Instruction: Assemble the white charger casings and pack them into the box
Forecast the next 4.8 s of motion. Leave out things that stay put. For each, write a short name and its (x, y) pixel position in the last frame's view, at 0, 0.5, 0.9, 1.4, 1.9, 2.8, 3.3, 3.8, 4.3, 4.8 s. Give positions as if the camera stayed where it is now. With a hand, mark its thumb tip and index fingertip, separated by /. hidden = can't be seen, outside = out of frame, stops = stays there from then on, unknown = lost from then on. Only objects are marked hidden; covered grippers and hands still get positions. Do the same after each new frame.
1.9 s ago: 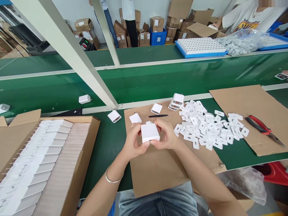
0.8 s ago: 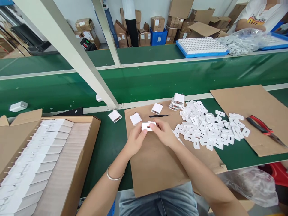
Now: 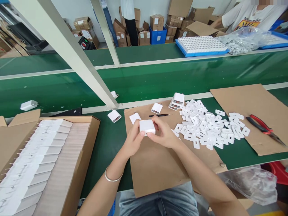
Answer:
white charger casing: (147, 127) (146, 129) (147, 131) (150, 134) (146, 127) (146, 127) (147, 127) (147, 127) (149, 130) (148, 130)
white slotted cover plate: (148, 132) (147, 136) (147, 133) (147, 129) (147, 126) (146, 126) (147, 127) (147, 128) (149, 131) (147, 134)
left hand: (146, 130)/(146, 129) (145, 130)/(144, 134) (150, 138)/(146, 129) (151, 145)/(147, 129) (144, 122)/(146, 129) (143, 124)/(145, 123) (145, 128)/(146, 123) (146, 129)/(152, 121) (145, 131)/(153, 123) (145, 130)/(153, 124)
right hand: (147, 134)/(154, 130) (146, 133)/(155, 133) (148, 137)/(151, 130) (151, 143)/(155, 132) (149, 123)/(153, 133) (146, 126)/(146, 124) (147, 128)/(145, 127) (146, 129)/(147, 129) (149, 127)/(145, 127) (146, 129)/(145, 126)

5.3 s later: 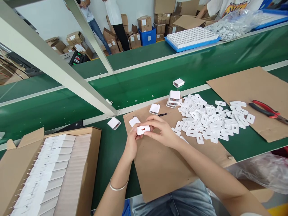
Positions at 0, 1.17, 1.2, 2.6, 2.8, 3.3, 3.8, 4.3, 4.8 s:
white slotted cover plate: hidden (185, 114) (185, 114) (147, 126) (146, 126) (145, 129) (145, 132) (146, 133) (145, 135)
left hand: (136, 126)/(145, 128) (138, 124)/(143, 122) (138, 124)/(143, 122) (146, 132)/(145, 121) (145, 130)/(147, 123) (143, 128)/(149, 124) (143, 131)/(148, 126) (144, 133)/(149, 126) (143, 136)/(149, 127)
right hand: (145, 133)/(140, 127) (181, 116)/(182, 115) (181, 117)/(182, 115) (148, 133)/(145, 132) (148, 134)/(144, 134) (151, 131)/(142, 121) (149, 135)/(145, 128) (150, 135)/(146, 129) (149, 132)/(150, 128)

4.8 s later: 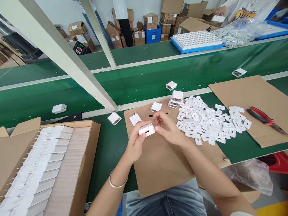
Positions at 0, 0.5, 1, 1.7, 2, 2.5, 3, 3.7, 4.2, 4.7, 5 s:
white charger casing: (146, 130) (146, 132) (148, 133) (145, 128) (147, 132) (149, 136) (149, 133) (148, 131) (151, 142) (147, 129) (145, 130)
white slotted cover plate: (147, 131) (146, 134) (149, 138) (145, 128) (147, 134) (151, 144) (150, 136) (148, 132) (147, 129) (146, 126) (145, 124)
left hand: (145, 132)/(150, 123) (145, 134)/(152, 125) (148, 136)/(153, 128) (144, 129)/(150, 125) (145, 137)/(151, 125) (150, 145)/(156, 131) (143, 135)/(152, 127) (144, 130)/(151, 127) (147, 153)/(151, 135) (139, 121)/(151, 124) (138, 121)/(150, 128)
right hand: (151, 129)/(152, 125) (148, 130)/(158, 134) (147, 135)/(155, 133) (147, 127)/(154, 134) (147, 134)/(156, 135) (149, 142)/(157, 136) (152, 129)/(155, 135) (145, 131)/(155, 136) (152, 152)/(159, 140) (148, 124)/(157, 138) (147, 123)/(158, 138)

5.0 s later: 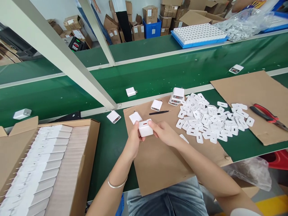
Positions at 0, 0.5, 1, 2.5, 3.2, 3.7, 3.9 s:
white charger casing: (145, 129) (147, 128) (150, 131) (111, 115) (112, 113) stops
white charger casing: (131, 92) (131, 92) (131, 92) (131, 92) (182, 76) (167, 93) (154, 108)
white slotted cover plate: (145, 123) (147, 127) (151, 134) (160, 122) (158, 119) (160, 115) (159, 116)
left hand: (138, 119)/(150, 127) (145, 127)/(151, 122) (151, 136)/(155, 123) (115, 119)/(112, 110) (173, 83)/(170, 76) unknown
right hand: (148, 122)/(158, 137) (148, 124)/(150, 135) (149, 131)/(152, 131) (165, 118)/(162, 120) (163, 121)/(159, 115) (167, 117)/(161, 113) (167, 119)/(161, 114)

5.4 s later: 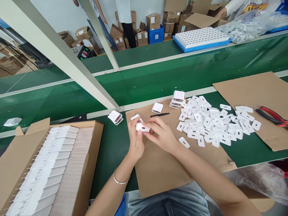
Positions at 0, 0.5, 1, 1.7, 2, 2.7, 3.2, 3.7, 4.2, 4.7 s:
white charger casing: (142, 127) (144, 127) (145, 127) (145, 128) (145, 130) (142, 130) (138, 134) outside outside outside
white slotted cover plate: (143, 128) (145, 131) (146, 132) (145, 131) (146, 136) (143, 131) hidden hidden hidden hidden
left hand: (139, 130)/(140, 118) (141, 132)/(143, 122) (143, 130)/(148, 124) (142, 128)/(148, 125) (142, 133)/(148, 128) (140, 128)/(148, 126) (133, 129)/(143, 120) outside/(54, 209) (54, 213)/(49, 211) (152, 114)/(160, 107)
right hand: (146, 132)/(142, 127) (145, 129)/(148, 130) (146, 131)/(154, 131) (144, 132)/(155, 132) (146, 133)/(154, 133) (146, 127)/(153, 133) (144, 138)/(142, 127) (154, 128)/(154, 124) (153, 128)/(154, 126) (152, 127)/(152, 121)

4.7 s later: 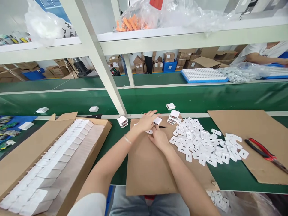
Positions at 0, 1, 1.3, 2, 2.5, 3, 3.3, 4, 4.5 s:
white charger casing: (157, 121) (141, 131) (141, 131) (142, 132) (144, 135) (148, 134) stops
white slotted cover plate: (149, 131) (146, 126) (142, 129) (141, 129) (142, 133) (145, 131) stops
left hand: (151, 123)/(159, 119) (133, 125)/(140, 124) (136, 127)/(141, 125) (138, 127)/(141, 126) (137, 130)/(141, 128) (139, 129)/(146, 127) (143, 130)/(147, 126) (141, 129)/(148, 128) (141, 127)/(146, 129)
right hand: (150, 135)/(150, 130) (147, 132)/(146, 126) (145, 134)/(143, 128) (143, 133)/(142, 129) (146, 129)/(147, 132) (148, 128)/(152, 134) (148, 130)/(151, 134) (146, 131)/(152, 133) (144, 132)/(151, 134)

